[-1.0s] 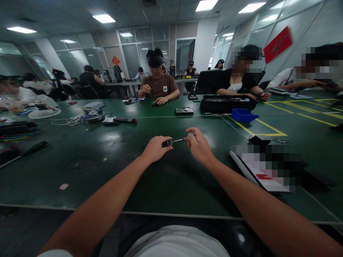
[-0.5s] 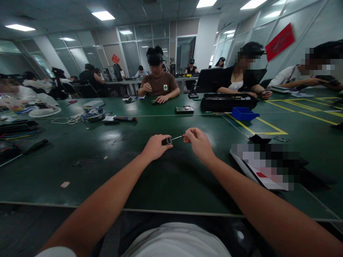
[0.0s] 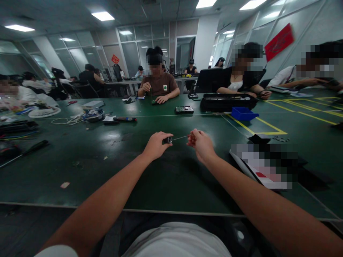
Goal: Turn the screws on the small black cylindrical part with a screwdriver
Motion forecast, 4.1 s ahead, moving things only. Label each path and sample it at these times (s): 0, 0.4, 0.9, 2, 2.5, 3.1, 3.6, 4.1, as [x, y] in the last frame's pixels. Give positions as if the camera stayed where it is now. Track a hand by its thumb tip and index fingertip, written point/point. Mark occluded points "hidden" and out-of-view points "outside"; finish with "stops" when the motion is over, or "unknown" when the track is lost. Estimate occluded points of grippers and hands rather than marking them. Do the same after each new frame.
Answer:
small red-handled screwdriver: [186, 136] [184, 135] [184, 135] [185, 136] [184, 135] [186, 133] [189, 133] [191, 127]
black cylindrical part with silver rim: [167, 141] [166, 140] [166, 140] [166, 141] [165, 140] [167, 140] [166, 140] [179, 145]
left hand: [171, 145]/[173, 136] [171, 145]/[173, 136] [170, 144]/[172, 136] [171, 146]/[172, 137] [171, 145]/[172, 137] [172, 144]/[173, 136] [171, 143]/[171, 138] [185, 149]/[183, 144]
right hand: [193, 128]/[191, 133] [188, 129]/[187, 133] [188, 129]/[186, 133] [187, 132]/[185, 134] [187, 132]/[186, 132] [191, 128]/[189, 132] [196, 125]/[193, 129] [197, 124]/[195, 124]

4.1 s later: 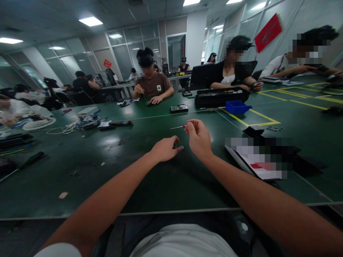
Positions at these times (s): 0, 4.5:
small red-handled screwdriver: [183, 126] [178, 134]
left hand: [181, 149]/[179, 143] [60, 147]/[51, 146]
right hand: [189, 123]/[187, 123] [181, 127]/[179, 131]

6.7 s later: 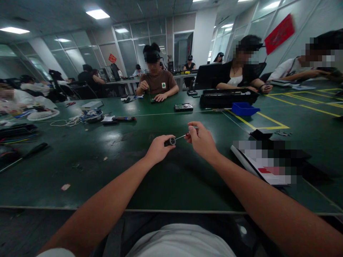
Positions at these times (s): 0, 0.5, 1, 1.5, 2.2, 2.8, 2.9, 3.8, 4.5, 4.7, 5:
right hand: [189, 127]/[186, 126] [186, 128]/[184, 135] [187, 128]/[184, 129] [191, 124]/[189, 130] [186, 126]/[188, 130] [185, 130]/[182, 134] [185, 130]/[182, 131] [189, 127]/[188, 128] [188, 130]/[187, 124] [187, 129]/[185, 131] [186, 129]/[186, 129]

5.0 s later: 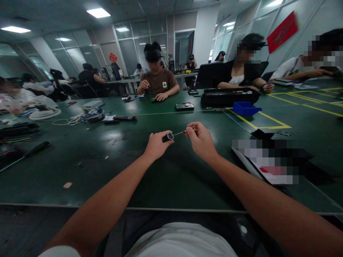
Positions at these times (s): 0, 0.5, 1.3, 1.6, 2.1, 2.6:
small red-handled screwdriver: [184, 131] [188, 130] [186, 132] [188, 131] [188, 131] [191, 127]
right hand: [187, 127]/[187, 128] [195, 122]/[193, 127] [189, 126]/[188, 129] [194, 124]/[192, 128] [192, 124]/[192, 128] [197, 122]/[195, 125]

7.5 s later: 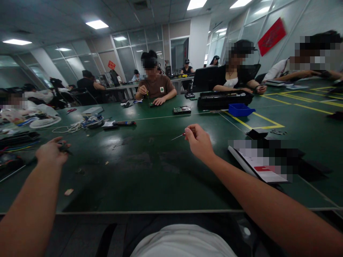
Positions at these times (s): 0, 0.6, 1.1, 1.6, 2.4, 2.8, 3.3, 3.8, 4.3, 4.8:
black cylindrical part with silver rim: [64, 148] [155, 134] [164, 141] [166, 141] stops
left hand: [61, 146]/[61, 139] [156, 135]/[159, 127] [169, 145]/[170, 139] [172, 145]/[172, 137] stops

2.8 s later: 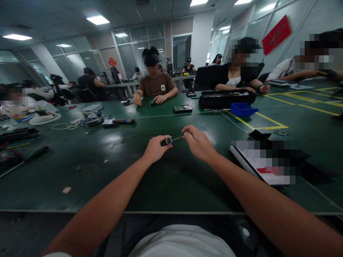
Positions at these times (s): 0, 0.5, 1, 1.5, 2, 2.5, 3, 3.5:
black cylindrical part with silver rim: [166, 142] [167, 140] [167, 140] [167, 142] [167, 142] [167, 142] [166, 141] [161, 136]
left hand: [171, 146]/[172, 138] [172, 144]/[173, 135] [173, 145]/[173, 136] [172, 146]/[173, 137] [172, 146]/[172, 137] [172, 146]/[172, 138] [171, 146]/[171, 138] [165, 136]/[165, 133]
right hand: [185, 133]/[181, 134] [191, 127]/[188, 132] [189, 126]/[187, 130] [183, 131]/[182, 133] [187, 128]/[186, 131] [186, 129]/[185, 132] [189, 127]/[188, 131] [190, 126]/[189, 130]

